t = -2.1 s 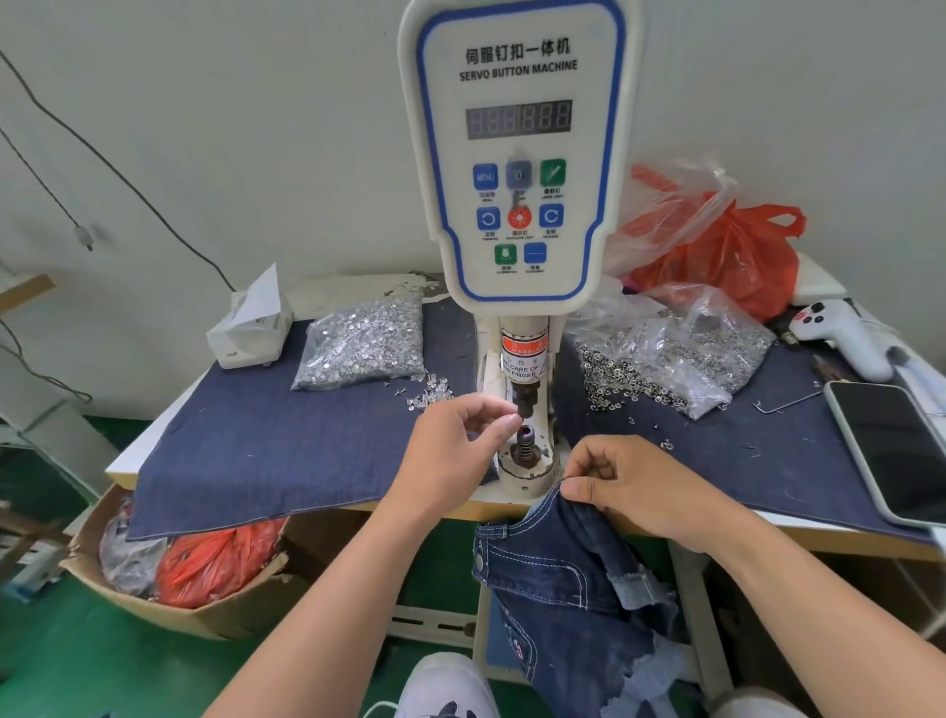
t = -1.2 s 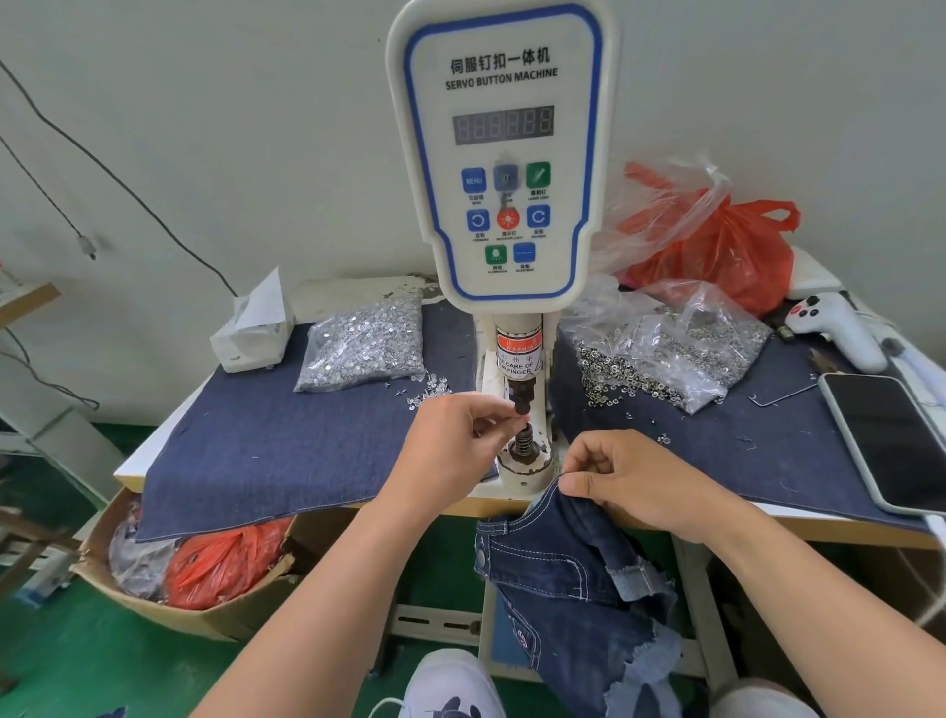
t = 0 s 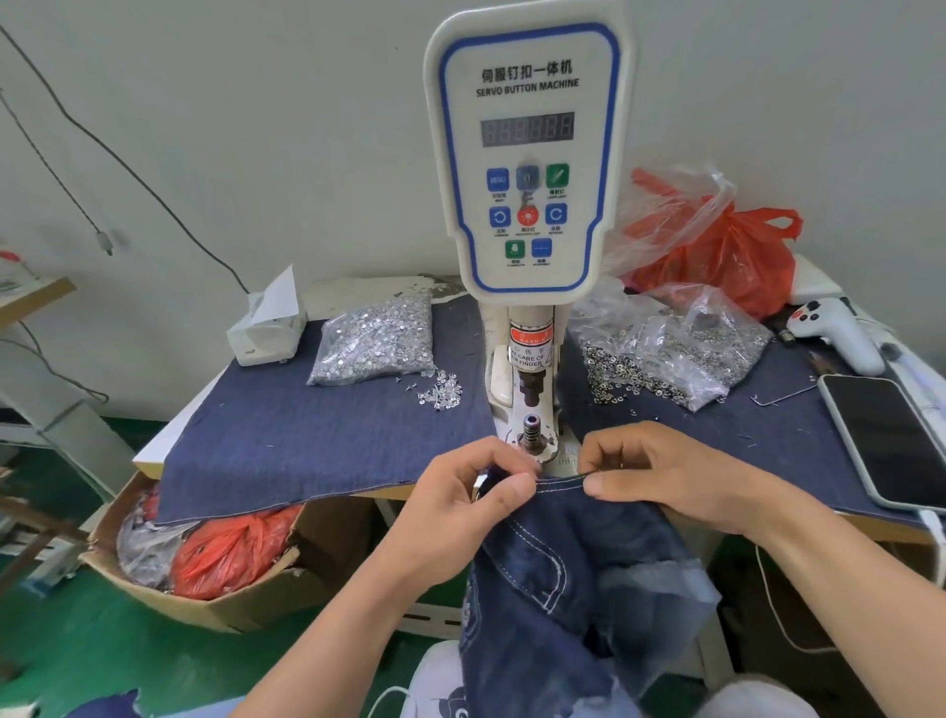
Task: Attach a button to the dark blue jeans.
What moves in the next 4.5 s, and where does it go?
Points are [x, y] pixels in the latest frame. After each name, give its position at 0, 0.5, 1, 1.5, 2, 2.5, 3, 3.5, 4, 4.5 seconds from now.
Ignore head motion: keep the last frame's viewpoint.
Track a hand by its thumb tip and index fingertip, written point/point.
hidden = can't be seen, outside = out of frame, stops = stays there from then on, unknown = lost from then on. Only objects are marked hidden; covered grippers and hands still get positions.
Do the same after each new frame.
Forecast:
dark blue denim shorts: [576, 592] [603, 585] [550, 564] [552, 529] [548, 530] [552, 535] [549, 532] [551, 533] [550, 534] [550, 563]
left hand: [530, 476]/[531, 487] [533, 469]/[544, 464] [511, 450]/[514, 466] [508, 411]/[506, 435] [489, 421]/[497, 439] [498, 418]/[500, 438] [496, 416]/[496, 441] [497, 417]/[500, 441] [497, 418]/[501, 438] [519, 449]/[528, 474]
right hand: [584, 485]/[592, 492] [560, 458]/[557, 465] [559, 439]/[573, 460] [553, 411]/[562, 430] [571, 422]/[556, 427] [563, 421]/[561, 424] [562, 416]/[563, 423] [563, 419]/[563, 427] [563, 418]/[564, 428] [522, 453]/[534, 477]

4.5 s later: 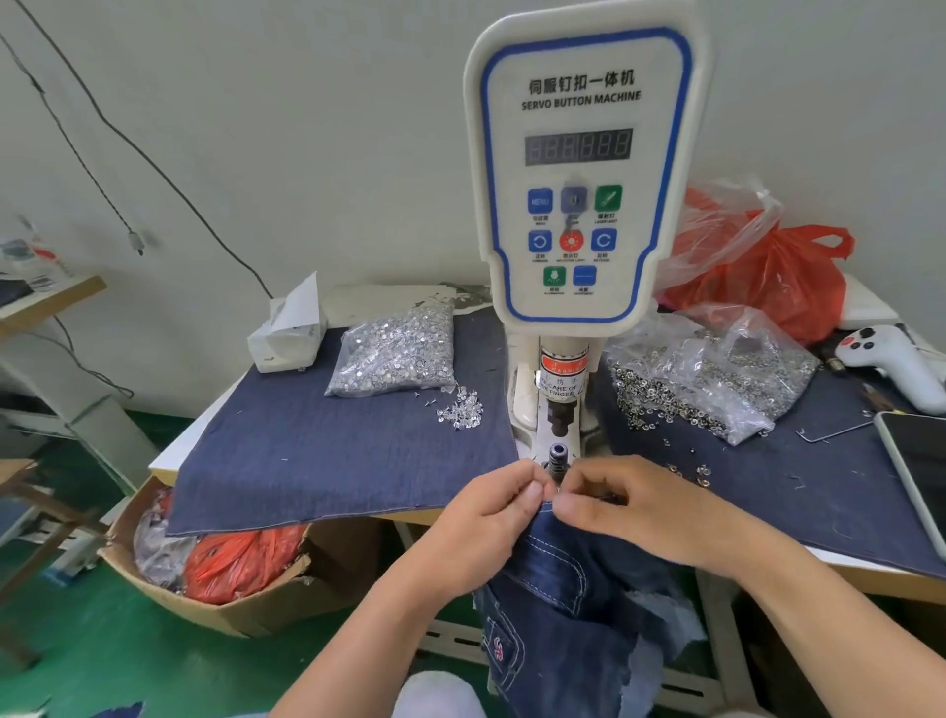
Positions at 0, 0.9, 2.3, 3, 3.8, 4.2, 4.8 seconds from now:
dark blue denim shorts: [576, 614] [545, 622] [465, 589] stops
small silver button cap: hidden hidden hidden hidden [578, 430] [568, 429] [557, 436]
left hand: [545, 484]/[553, 511] [513, 496]/[531, 495] [467, 467]/[466, 492] stops
right hand: [549, 491]/[560, 515] [666, 415]/[653, 424] [686, 416]/[678, 414] [680, 419]/[669, 413] [572, 438]/[574, 449] [560, 437]/[559, 443] [557, 436]/[550, 446]

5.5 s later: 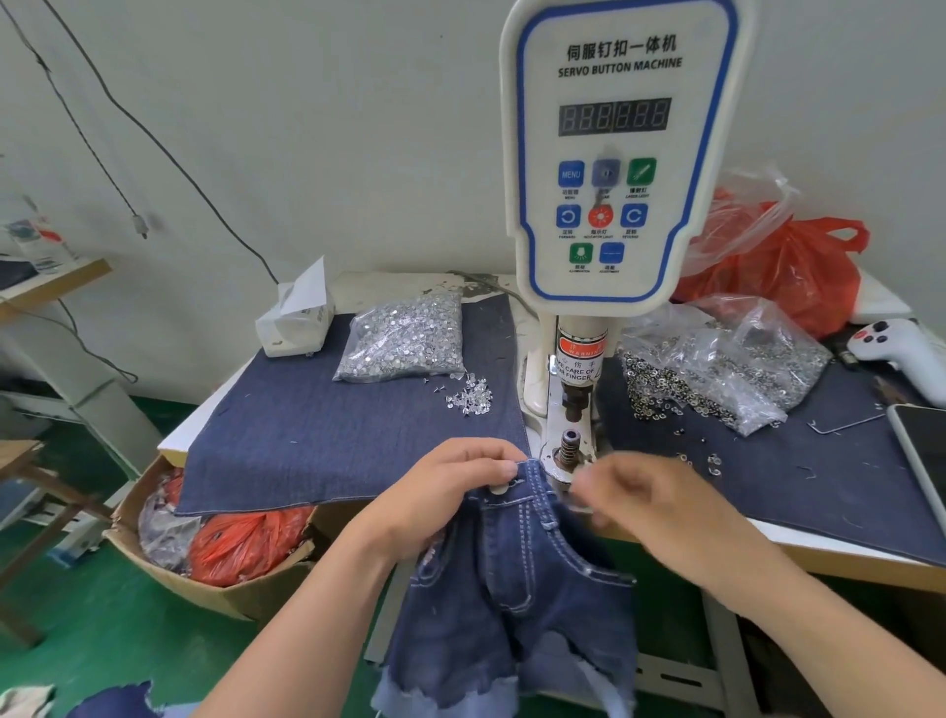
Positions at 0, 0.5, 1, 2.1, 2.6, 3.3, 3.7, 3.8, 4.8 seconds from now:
dark blue denim shorts: [514, 592] [609, 599] [661, 588] [675, 602] [675, 603] [626, 592] [620, 570] [616, 560] [621, 541]
left hand: [514, 470]/[532, 485] [506, 432]/[507, 446] [451, 391]/[449, 396] [563, 427]/[564, 427] [559, 420]/[558, 425] [556, 480]/[569, 471] [548, 415]/[561, 441] [542, 408]/[560, 427] [540, 397]/[541, 433]
right hand: [574, 469]/[568, 485] [627, 518]/[665, 518] [638, 519]/[673, 513] [637, 519]/[671, 512] [640, 516]/[670, 511] [633, 546]/[615, 532] [613, 545]/[602, 524] [626, 509]/[593, 483] [609, 409]/[593, 444]

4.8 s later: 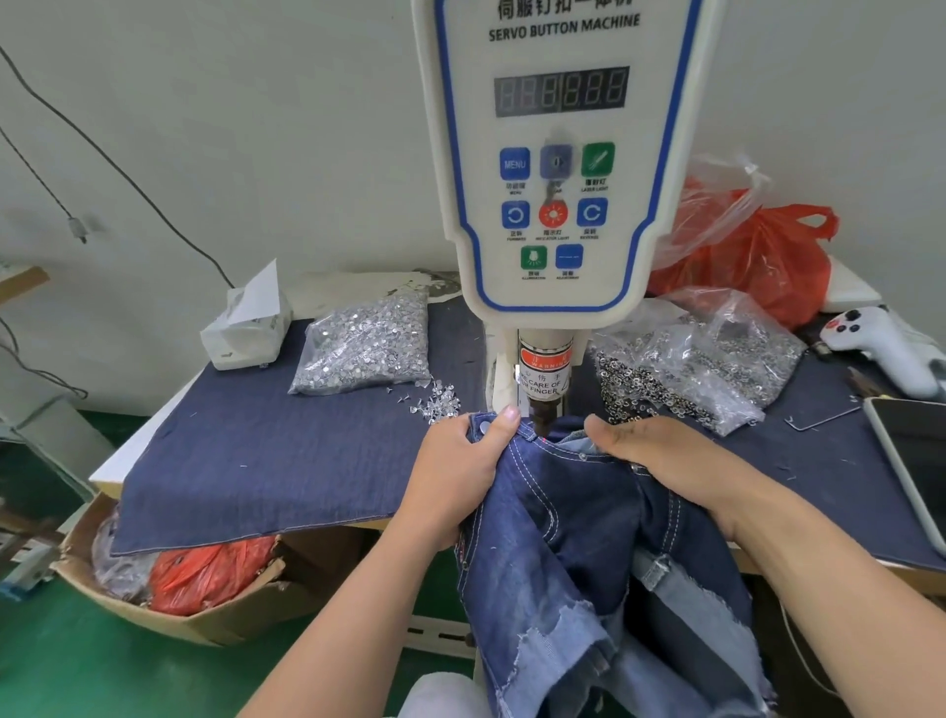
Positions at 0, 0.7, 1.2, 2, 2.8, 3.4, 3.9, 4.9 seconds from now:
dark blue denim shorts: [599, 563] [597, 574] [594, 574] [593, 572] [591, 573] [562, 620] [616, 602] [512, 587]
small silver button cap: hidden hidden hidden hidden [543, 449] [571, 540] hidden hidden
left hand: [508, 407]/[511, 445] [508, 408]/[496, 450] [507, 407]/[504, 451] [505, 408]/[505, 447] [509, 406]/[504, 456] [554, 456]/[571, 487] [494, 573]/[494, 559] [474, 487]/[490, 488]
right hand: [581, 421]/[566, 457] [588, 469]/[570, 472] [585, 469]/[567, 470] [582, 467]/[565, 468] [581, 474]/[564, 470] [545, 489]/[555, 521] [656, 493]/[608, 481] [673, 403]/[674, 409]

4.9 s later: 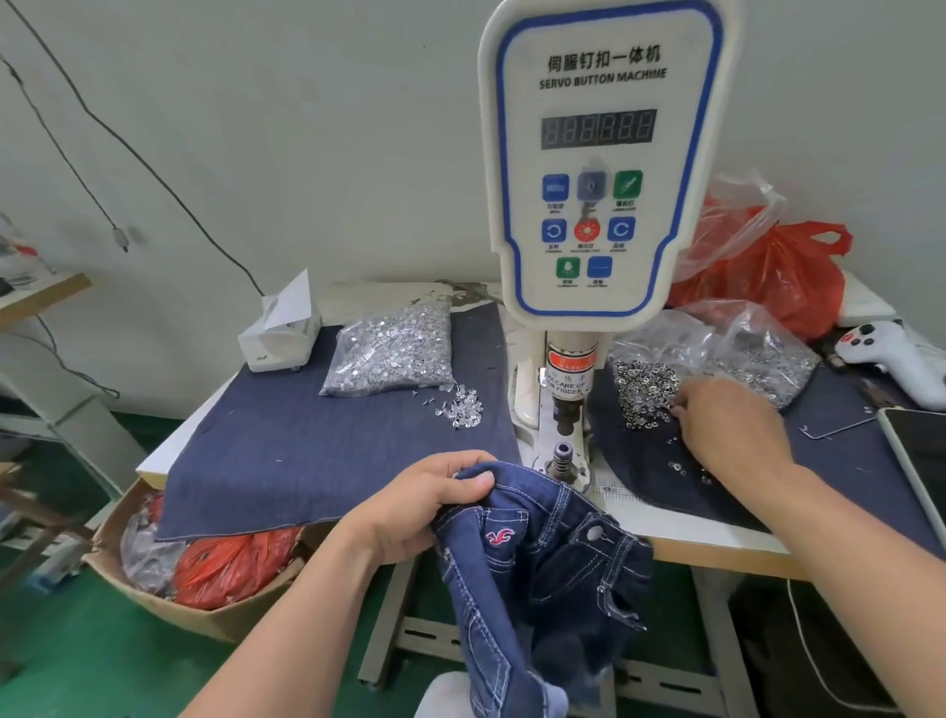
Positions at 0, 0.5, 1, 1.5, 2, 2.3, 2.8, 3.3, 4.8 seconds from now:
dark blue denim shorts: [535, 577] [512, 583] [492, 578] [489, 582] [529, 607] [625, 611] [664, 612] [670, 612] [672, 621]
small silver rivet back: hidden hidden hidden hidden hidden hidden hidden [450, 420] [565, 449]
left hand: [500, 482]/[515, 484] [507, 480]/[514, 486] [517, 483]/[506, 483] [519, 485]/[507, 484] [535, 485]/[538, 486] [509, 515]/[508, 516] [457, 420]/[454, 423] [443, 419]/[446, 412] [536, 435]/[537, 439]
right hand: [690, 410]/[691, 416] [690, 403]/[687, 416] [570, 435]/[572, 449] [565, 435]/[558, 445] [578, 540]/[577, 530] [650, 509]/[684, 515] [631, 495]/[675, 493] [637, 491]/[680, 492] [642, 492]/[684, 495]

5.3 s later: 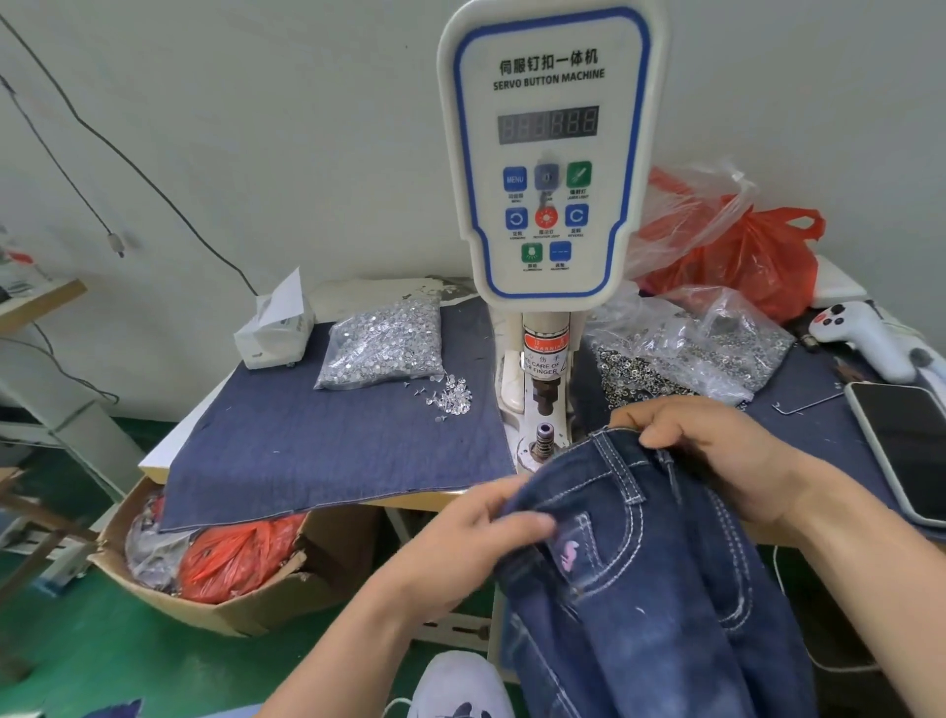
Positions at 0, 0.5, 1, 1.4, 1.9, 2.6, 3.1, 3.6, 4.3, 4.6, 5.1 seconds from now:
dark blue denim shorts: [650, 577] [571, 565] [557, 533] [555, 522] [542, 521] [547, 531] [547, 534] [546, 533] [546, 534] [546, 533] [554, 532]
left hand: [561, 517]/[573, 512] [545, 496]/[554, 475] [523, 419]/[535, 421] [508, 408]/[510, 433] [496, 405]/[499, 430] [500, 410]/[491, 439] [501, 412]/[498, 438] [501, 414]/[499, 437] [501, 414]/[496, 440] [503, 413]/[499, 438] [510, 419]/[529, 431]
right hand: [639, 450]/[623, 462] [569, 444]/[571, 468] [563, 399]/[572, 428] [571, 396]/[561, 417] [549, 416]/[547, 433] [563, 423]/[569, 431] [566, 424]/[577, 433] [566, 424]/[580, 433] [567, 426]/[581, 433] [562, 425]/[580, 432] [562, 411]/[559, 437]

